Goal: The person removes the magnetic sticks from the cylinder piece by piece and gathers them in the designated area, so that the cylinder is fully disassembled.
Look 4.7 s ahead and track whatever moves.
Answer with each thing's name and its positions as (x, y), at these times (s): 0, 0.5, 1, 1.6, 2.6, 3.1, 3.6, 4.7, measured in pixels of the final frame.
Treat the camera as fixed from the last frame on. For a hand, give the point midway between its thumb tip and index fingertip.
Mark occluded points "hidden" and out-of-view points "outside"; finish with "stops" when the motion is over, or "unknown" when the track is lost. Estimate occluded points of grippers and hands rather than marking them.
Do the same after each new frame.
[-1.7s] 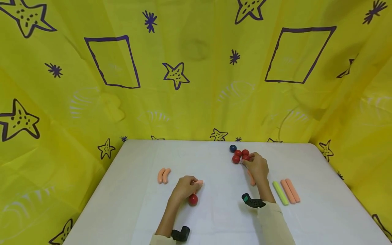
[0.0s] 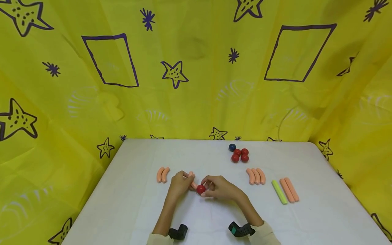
red ball: (201, 189) (203, 186) (205, 183) (206, 184) (208, 180) (234, 159) (254, 154) (251, 157)
curved pink magnetic stick: (192, 182) (193, 183) (195, 185) (195, 186) (196, 187) stops
left hand: (195, 178) (197, 181) (201, 189) (201, 190) (203, 191) (201, 192) (201, 189) (198, 186)
right hand: (204, 191) (204, 187) (206, 184) (206, 186) (209, 181) (236, 159) (257, 153) (257, 156)

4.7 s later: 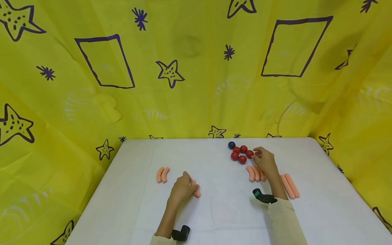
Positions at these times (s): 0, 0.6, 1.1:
curved pink magnetic stick: (196, 189) (194, 189) (159, 172)
left hand: (197, 185) (197, 189) (163, 170)

